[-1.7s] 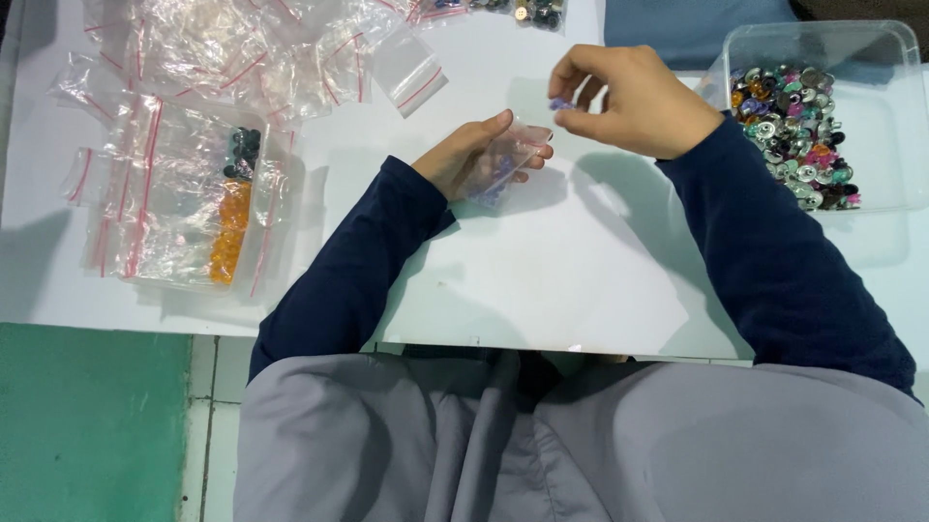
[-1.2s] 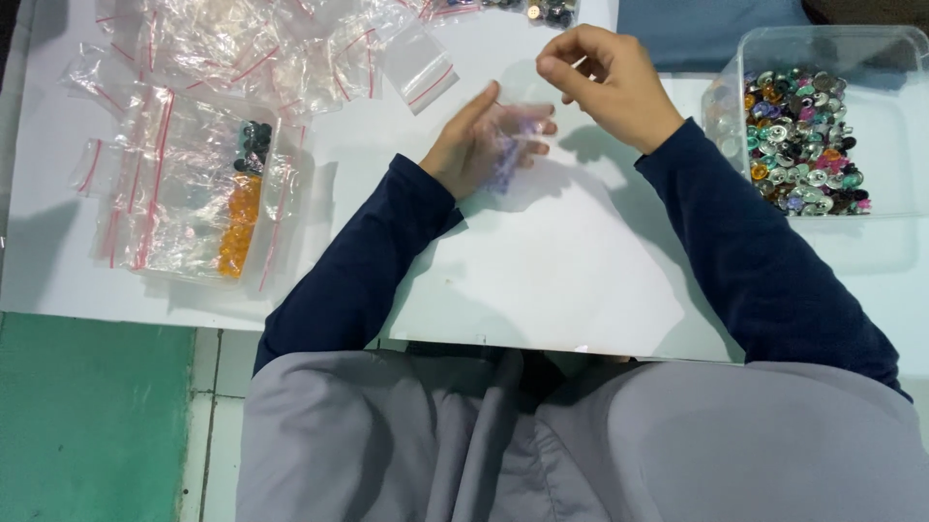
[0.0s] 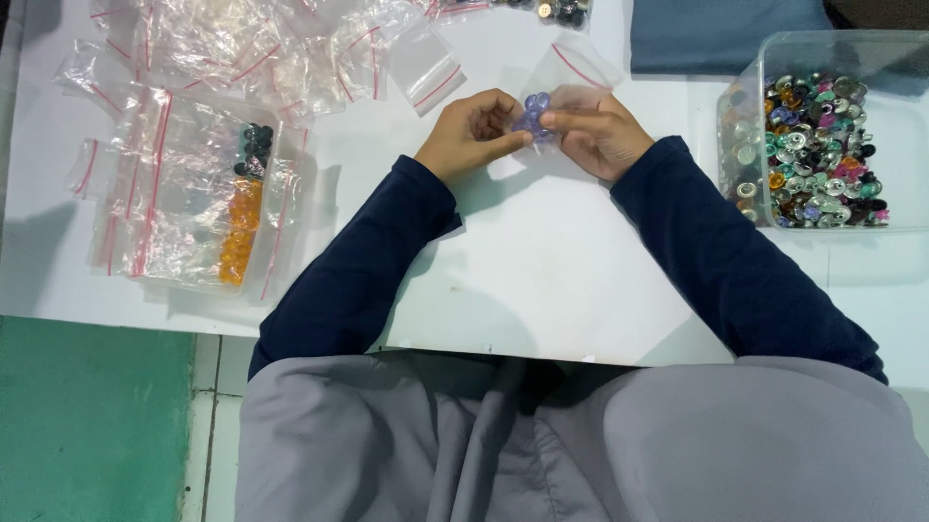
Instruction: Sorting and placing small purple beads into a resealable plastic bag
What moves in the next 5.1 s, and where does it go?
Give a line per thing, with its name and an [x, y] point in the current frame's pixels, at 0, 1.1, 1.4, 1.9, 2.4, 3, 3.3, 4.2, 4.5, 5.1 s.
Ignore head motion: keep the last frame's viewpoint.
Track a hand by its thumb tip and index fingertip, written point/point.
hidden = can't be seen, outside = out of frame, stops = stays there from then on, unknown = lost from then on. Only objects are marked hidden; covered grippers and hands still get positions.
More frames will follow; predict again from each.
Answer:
clear zip bag of purple beads: [565, 97] [541, 89] [545, 86] [544, 90] [531, 81] stops
left hand: [532, 138]/[520, 127] [535, 140]/[521, 137] [537, 137]/[515, 142] [531, 120]/[524, 117] [518, 105]/[512, 114] [522, 114]/[518, 122] [521, 109]/[521, 117] [528, 136]/[518, 118] stops
right hand: [539, 116]/[544, 118] [539, 116]/[536, 112] [537, 118]/[537, 111] [536, 123]/[538, 110] [530, 135]/[535, 104] [543, 116]/[537, 113] [541, 114]/[541, 109] [537, 119]/[535, 104] stops

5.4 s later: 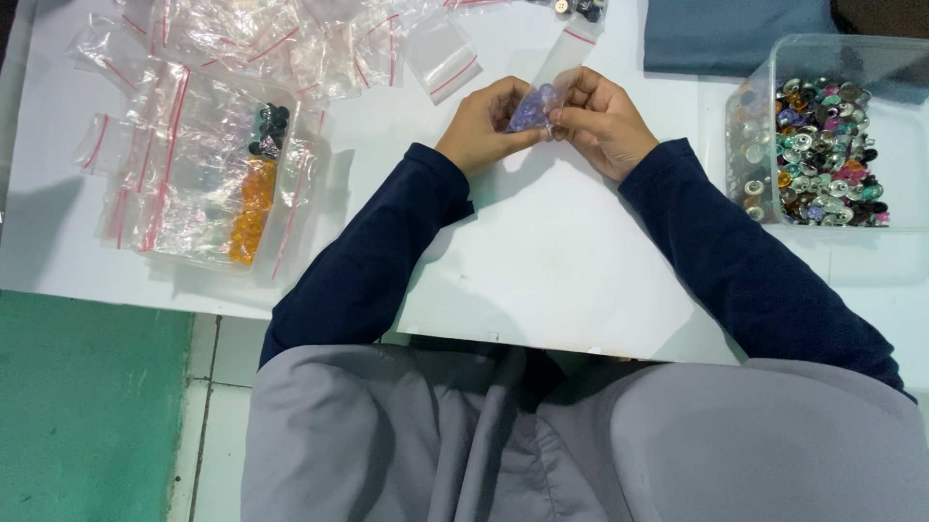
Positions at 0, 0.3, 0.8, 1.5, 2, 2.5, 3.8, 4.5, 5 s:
left hand: [549, 137]/[536, 112] [538, 108]/[540, 106] [535, 109]/[536, 100] [540, 112]/[540, 109] [538, 111]/[540, 96] [541, 117]/[536, 97] [536, 104]/[527, 101] [539, 110]/[533, 110] [537, 102]/[537, 102]
right hand: [550, 116]/[556, 94] [551, 111]/[557, 88] [553, 111]/[560, 86] [545, 113]/[542, 106] [562, 90]/[552, 92] [557, 94]/[555, 100] [560, 91]/[560, 77] [552, 111]/[559, 80] [559, 100]/[563, 80]

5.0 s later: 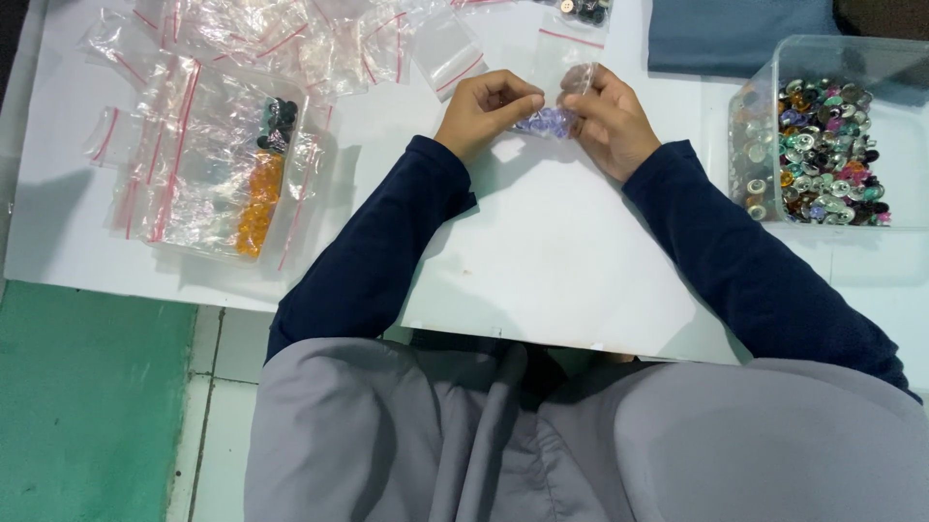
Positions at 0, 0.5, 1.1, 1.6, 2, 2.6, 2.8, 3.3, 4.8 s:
clear zip bag of purple beads: [557, 86] [554, 85] [554, 85] [563, 96] [562, 90] [567, 88] [563, 88] [542, 122] [518, 110]
left hand: [542, 102]/[541, 102] [540, 100]/[541, 92] [552, 128]/[554, 105] [540, 130]/[541, 98] [544, 130]/[548, 114] [551, 105]/[544, 106] [544, 102]/[544, 108] [534, 90]/[510, 124] [497, 84]/[518, 90]
right hand: [564, 100]/[568, 81] [565, 111]/[568, 87] [570, 108]/[571, 88] [555, 120]/[559, 104] [560, 113]/[566, 98] [557, 109]/[561, 91] [554, 112]/[555, 95] [562, 90]/[540, 113] [525, 141]/[527, 135]

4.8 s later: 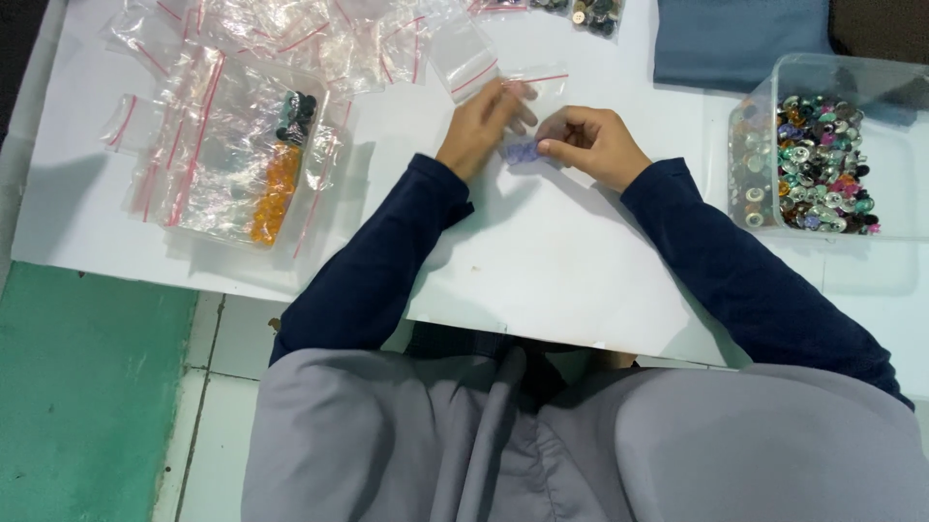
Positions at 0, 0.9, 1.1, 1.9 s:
clear zip bag of purple beads: [533, 117] [320, 172] [232, 165] [266, 157]
left hand: [516, 92]/[533, 98] [322, 203]/[313, 213] [235, 205]/[175, 182] [295, 179]/[259, 167]
right hand: [538, 147]/[539, 142] [338, 175]/[345, 178] [256, 158]/[280, 155] [296, 122]/[283, 124]

